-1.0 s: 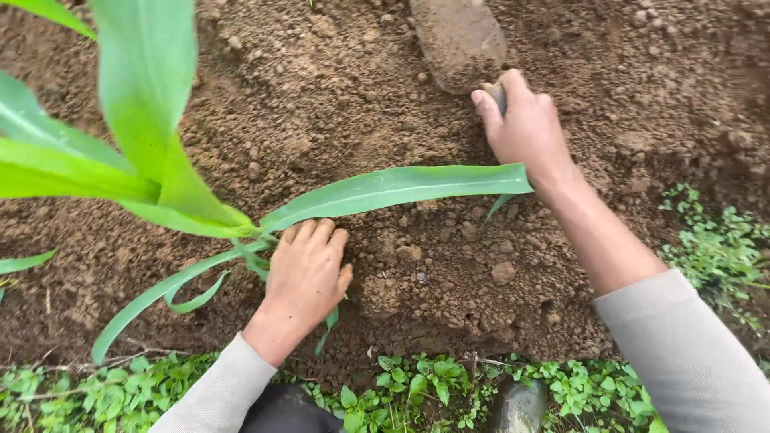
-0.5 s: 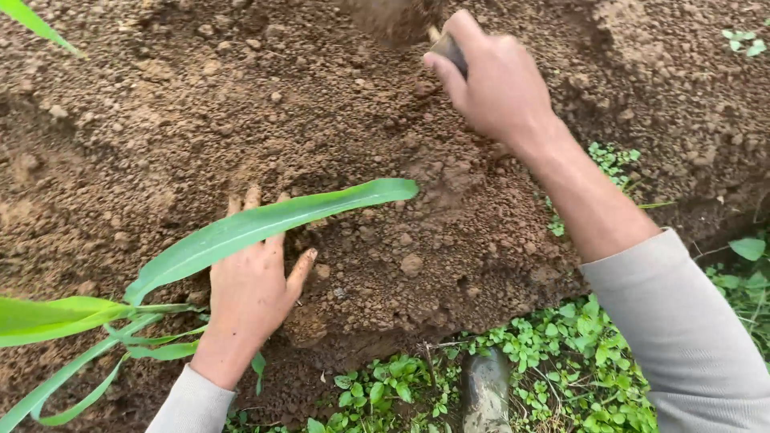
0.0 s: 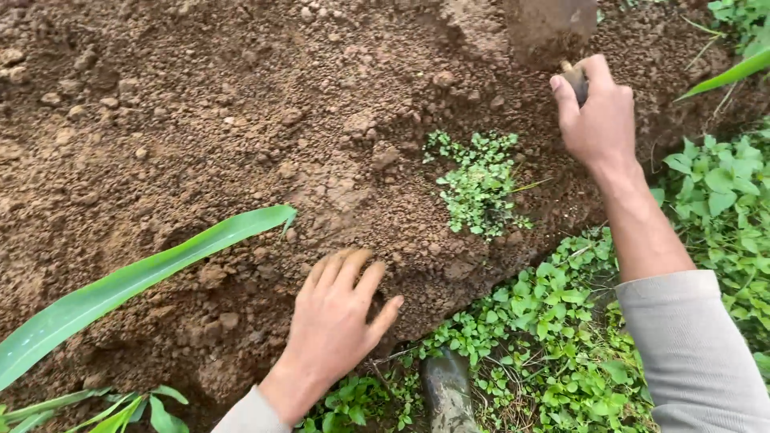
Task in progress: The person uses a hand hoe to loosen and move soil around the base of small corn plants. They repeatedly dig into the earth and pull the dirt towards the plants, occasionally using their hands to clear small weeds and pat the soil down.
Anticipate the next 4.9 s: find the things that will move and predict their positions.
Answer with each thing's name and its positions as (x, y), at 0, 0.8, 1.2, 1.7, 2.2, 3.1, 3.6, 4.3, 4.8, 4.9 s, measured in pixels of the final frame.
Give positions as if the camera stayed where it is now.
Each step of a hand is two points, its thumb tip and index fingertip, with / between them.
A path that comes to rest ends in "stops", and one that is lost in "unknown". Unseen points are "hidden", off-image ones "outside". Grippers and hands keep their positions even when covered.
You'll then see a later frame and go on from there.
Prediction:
hand hoe with muddy metal blade: (553, 34) (578, 42) (578, 43) (580, 45) (577, 48) stops
clump of small green weeds: (479, 180) (487, 176) (487, 180) (498, 180) (490, 176) (480, 144) (498, 140) (480, 126) stops
left hand: (402, 299)/(383, 262) (461, 214)/(464, 191) (462, 222)/(467, 200) (474, 205)/(466, 206) (491, 220)/(476, 216) (507, 158)/(447, 159) (497, 174)/(488, 168) (433, 148)/(453, 116) (492, 146)/(465, 141) (510, 154)/(462, 156)
right hand: (556, 77)/(569, 87) (574, 76)/(575, 92) stops

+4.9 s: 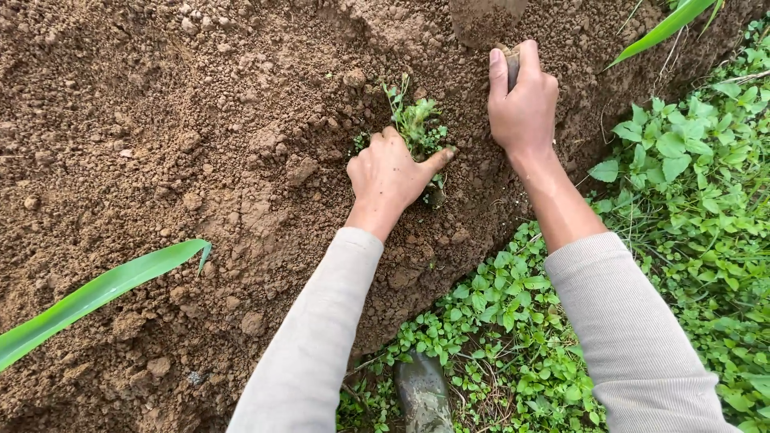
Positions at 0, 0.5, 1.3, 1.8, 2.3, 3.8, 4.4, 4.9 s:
hand hoe with muddy metal blade: (490, 23) (492, 27) (489, 23) (492, 17) (491, 14) outside outside outside
left hand: (445, 147)/(398, 153) (404, 139)/(402, 153) (411, 193)/(409, 153) (387, 156)/(391, 152) (436, 149)/(424, 111) (360, 134)/(360, 135) (396, 233)/(403, 232) (409, 313)/(415, 282)
right hand: (497, 52)/(501, 75) (498, 56)/(499, 77) (496, 53)/(498, 75) (496, 53)/(501, 76) (495, 55)/(499, 77) (493, 56)/(505, 74) (490, 57)/(503, 75) (489, 98)/(498, 118)

